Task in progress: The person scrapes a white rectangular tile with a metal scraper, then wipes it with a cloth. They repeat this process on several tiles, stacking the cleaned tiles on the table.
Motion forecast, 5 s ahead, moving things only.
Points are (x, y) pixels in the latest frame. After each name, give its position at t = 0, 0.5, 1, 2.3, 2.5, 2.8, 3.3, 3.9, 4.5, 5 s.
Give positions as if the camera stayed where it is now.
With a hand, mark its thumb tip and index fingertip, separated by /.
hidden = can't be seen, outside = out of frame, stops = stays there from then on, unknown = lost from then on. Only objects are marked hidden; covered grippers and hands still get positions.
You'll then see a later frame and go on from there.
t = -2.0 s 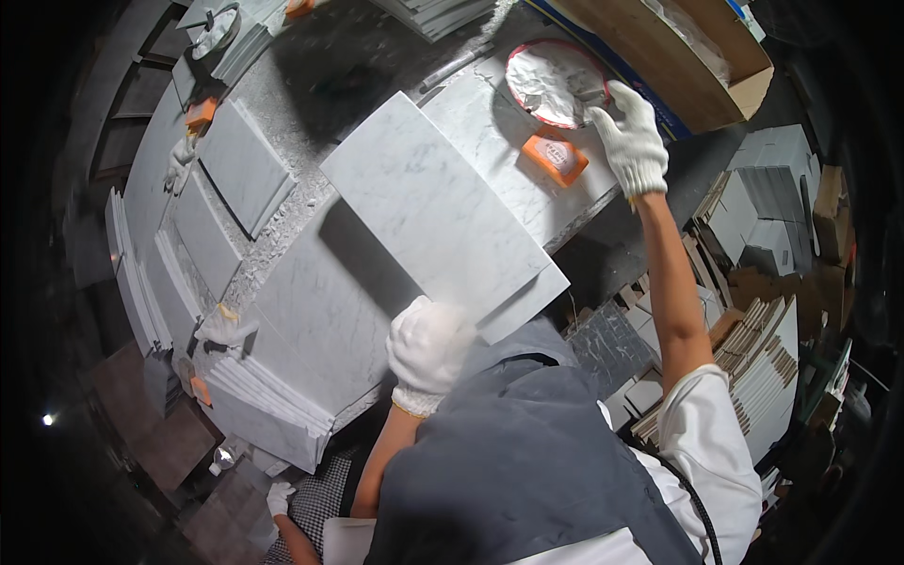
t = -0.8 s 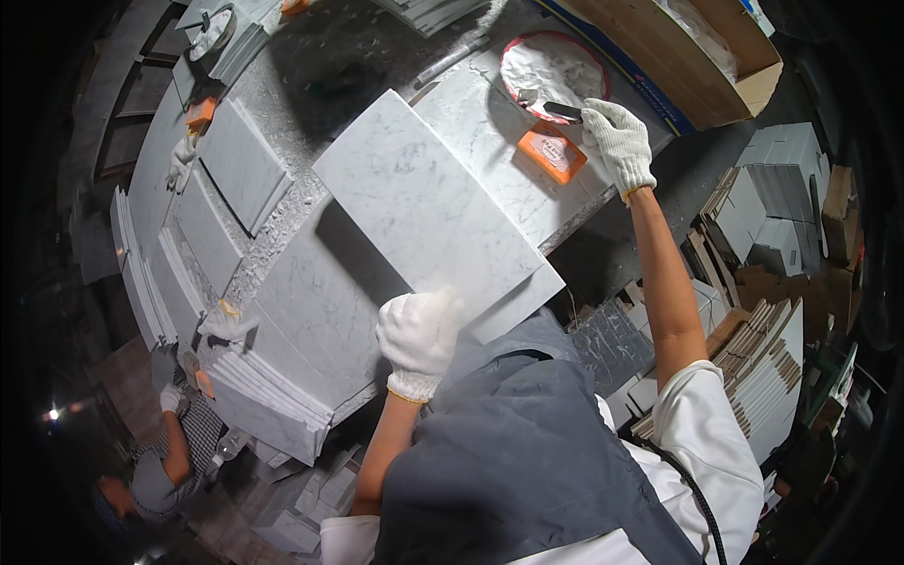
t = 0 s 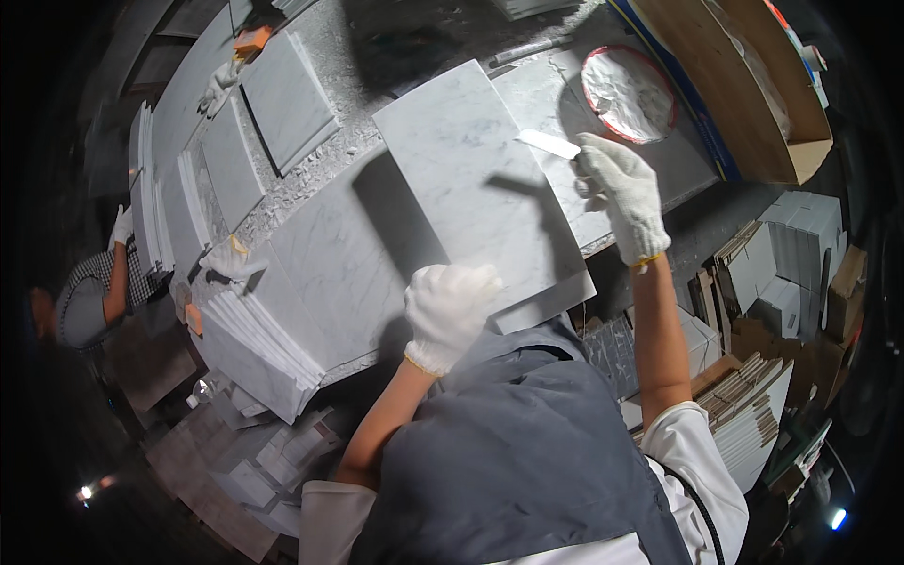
metal scraper blade: (551, 144) (464, 149) (478, 142) (508, 163) (481, 162) (455, 159) (439, 148) (433, 148) (476, 170) (474, 170)
small translucent glue bottle: (247, 270) (247, 270) (247, 270) (249, 269) (249, 272) (292, 263) (354, 268) (361, 265) (381, 193) (391, 176)
left hand: (494, 282)/(486, 285) (502, 283)/(492, 279) (501, 283)/(488, 276) (258, 246)/(253, 275) (255, 255)/(253, 276) (295, 257)/(288, 251) (376, 265)/(356, 253) (393, 259)/(374, 241) (399, 205)/(370, 175) (386, 185)/(377, 154)
right hand: (587, 146)/(579, 140) (491, 150)/(496, 137) (512, 155)/(518, 132) (524, 190)/(527, 152) (505, 194)/(493, 154) (486, 180)/(466, 153) (469, 168)/(450, 145) (468, 169)/(444, 148) (499, 206)/(487, 174) (495, 213)/(490, 175)

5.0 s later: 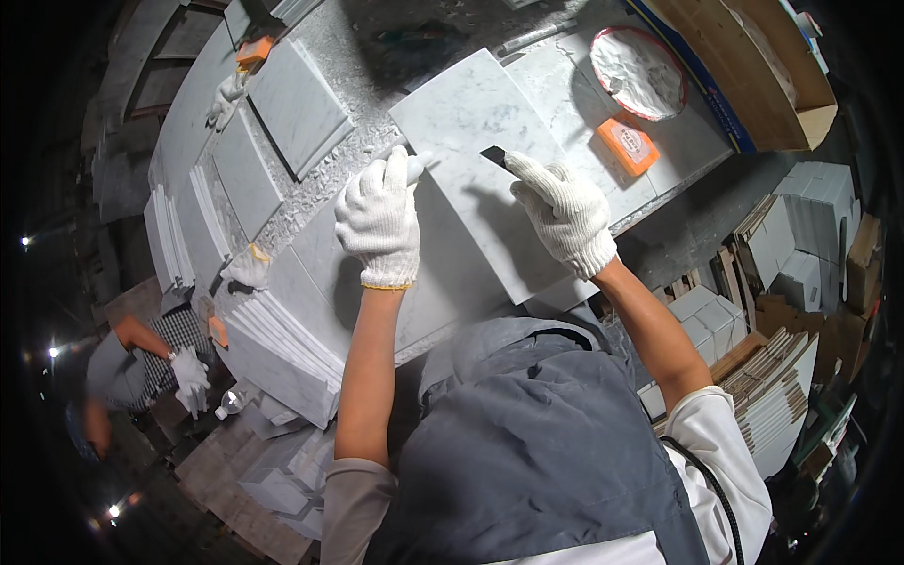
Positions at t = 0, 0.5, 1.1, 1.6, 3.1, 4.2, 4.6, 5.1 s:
metal scraper blade: (496, 157) (495, 156) (496, 156) (496, 157) (617, 133) (639, 101) (520, 122) (471, 135)
small translucent glue bottle: (414, 167) (417, 165) (420, 162) (420, 162) (348, 235) (394, 259) (416, 253) (399, 261)
left hand: (407, 179)/(396, 148) (402, 174)/(398, 149) (403, 172)/(401, 146) (402, 176)/(401, 146) (366, 231)/(343, 227) (406, 258)/(377, 245) (434, 253)/(404, 237) (418, 258)/(397, 253)
right hand: (520, 198)/(512, 160) (518, 198)/(509, 161) (518, 195)/(507, 160) (519, 197)/(509, 160) (623, 160)/(628, 132) (645, 111)/(645, 94) (543, 135)/(538, 115) (487, 149)/(482, 127)

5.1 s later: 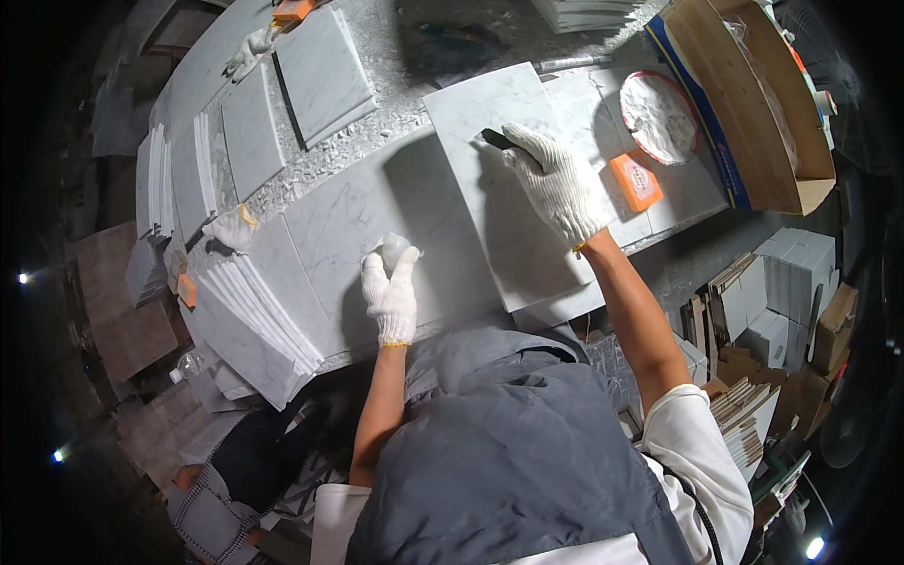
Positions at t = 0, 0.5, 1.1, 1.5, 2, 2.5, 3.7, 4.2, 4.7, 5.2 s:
metal scraper blade: (497, 140) (532, 145) (572, 163) (572, 180) (610, 173) (493, 126) (466, 126) (465, 120) (474, 171) (641, 222)
small translucent glue bottle: (393, 250) (374, 220) stops
left hand: (413, 250)/(392, 242) (394, 217)/(371, 210) (436, 252)/(379, 228) (506, 156)/(454, 103) (498, 181)/(479, 131) (545, 284)/(538, 231) (550, 284)/(546, 234) (551, 285)/(545, 237) (544, 284)/(544, 232) (496, 196)/(475, 156)
right hand: (511, 157)/(509, 134) (544, 168)/(550, 138) (575, 197)/(591, 163) (575, 213)/(587, 181) (605, 187)/(595, 178) (524, 152)/(511, 125) (502, 139)/(478, 124) (502, 131)/(471, 117) (514, 157)/(484, 139) (657, 224)/(632, 207)

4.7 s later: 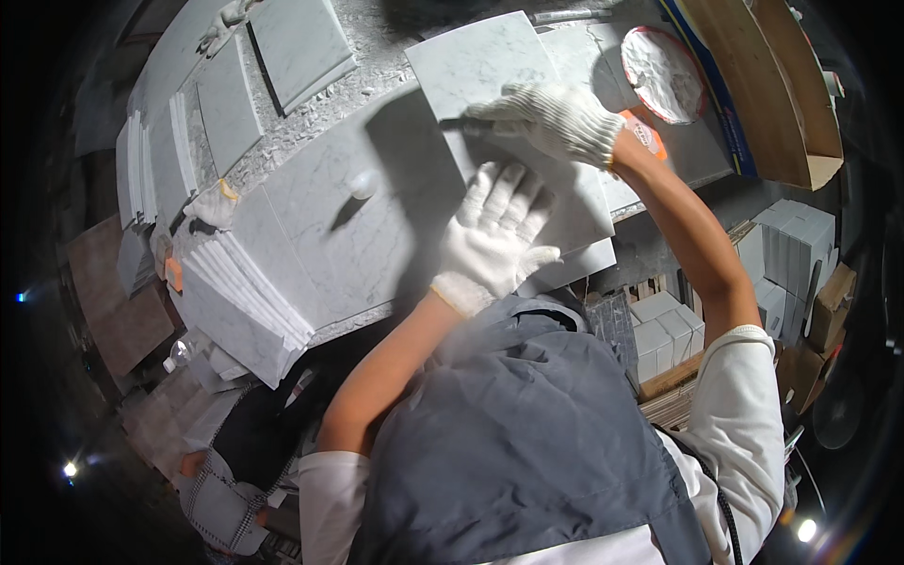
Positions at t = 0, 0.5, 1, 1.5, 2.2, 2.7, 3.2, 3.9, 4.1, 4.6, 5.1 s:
metal scraper blade: (463, 126) (645, 182) (637, 175) (590, 235) (675, 148) (651, 103) (644, 99) (644, 137) (613, 175) (604, 178) (595, 170)
left hand: (542, 245)/(541, 191) (488, 152)/(464, 111) (480, 89)/(450, 40) (575, 231)/(568, 213) (576, 279)/(572, 259) (574, 265)/(581, 240) (595, 293)/(597, 270) (588, 285)/(596, 260) (585, 285)/(593, 260) (580, 287)/(590, 262) (455, 238)/(447, 223)
right hand: (507, 111)/(474, 92) (663, 185)/(636, 166) (637, 212)/(632, 183) (607, 251)/(600, 232) (684, 166)/(683, 153) (669, 121)/(673, 110) (662, 112)/(657, 106) (666, 154)/(658, 144) (638, 191)/(630, 180) (621, 203)/(626, 183) (619, 192)/(616, 177)

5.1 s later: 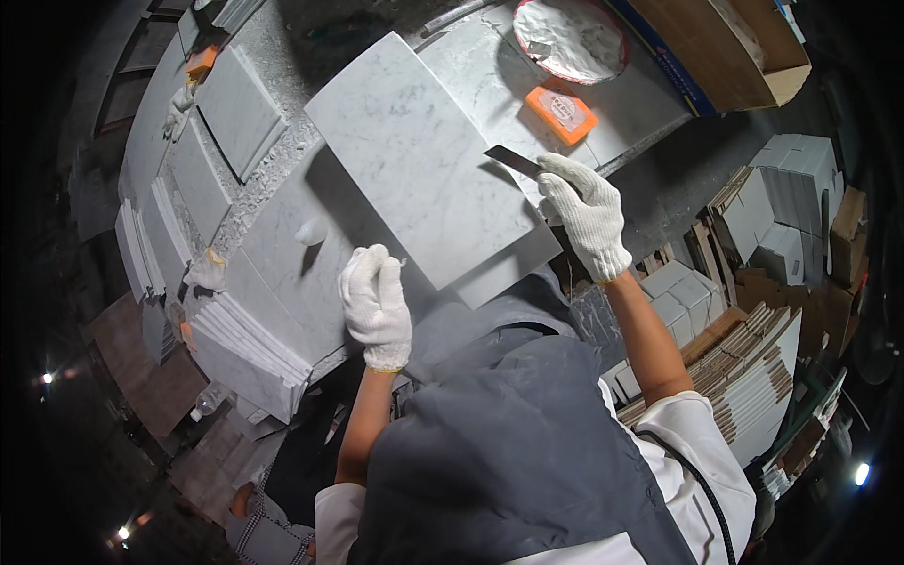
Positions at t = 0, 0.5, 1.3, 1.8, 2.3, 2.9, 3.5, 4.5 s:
metal scraper blade: (514, 161) (512, 150) (511, 148) (522, 134) (554, 149) (523, 132) stops
small translucent glue bottle: (311, 232) (311, 232) (310, 227) (308, 254) (427, 198) (417, 181) (426, 180) (431, 178)
left hand: (393, 263)/(381, 252) (364, 272)/(342, 267) (325, 217)/(307, 223) (333, 242)/(314, 232) (420, 206)/(415, 173) (415, 189)/(431, 163) (419, 178)/(437, 162) (418, 176)/(439, 160)
right hand: (542, 177)/(542, 161) (542, 164)/(540, 152) (541, 164)/(541, 149) (551, 150)/(548, 137) (569, 157)/(562, 145) (547, 146)/(541, 139) stops

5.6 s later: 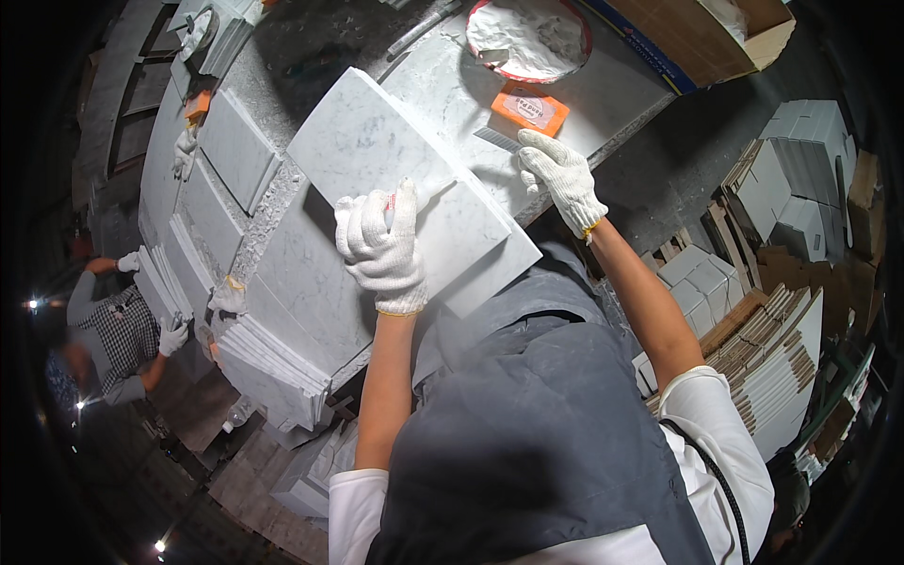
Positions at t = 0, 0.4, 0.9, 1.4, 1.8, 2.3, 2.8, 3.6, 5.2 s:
metal scraper blade: (497, 138) (497, 139) (501, 138) (521, 145) (521, 141) (542, 136) (563, 103) (535, 72) (514, 144)
small translucent glue bottle: (395, 206) (395, 206) (338, 233) (332, 276) stops
left hand: (398, 196)/(406, 188) (395, 198)/(406, 186) (352, 229)/(325, 220) (353, 267)/(331, 271) (362, 301)/(321, 309) (465, 238)/(425, 203) (477, 236)/(441, 198) (476, 236)/(441, 198) (478, 214)/(433, 173)
right hand: (524, 152)/(522, 137) (523, 150)/(522, 137) (527, 151)/(525, 138) (539, 158)/(535, 143) (542, 164)/(538, 142) (549, 171)/(535, 161) (577, 120)/(575, 101) (559, 73)/(556, 68) (543, 161)/(540, 143)

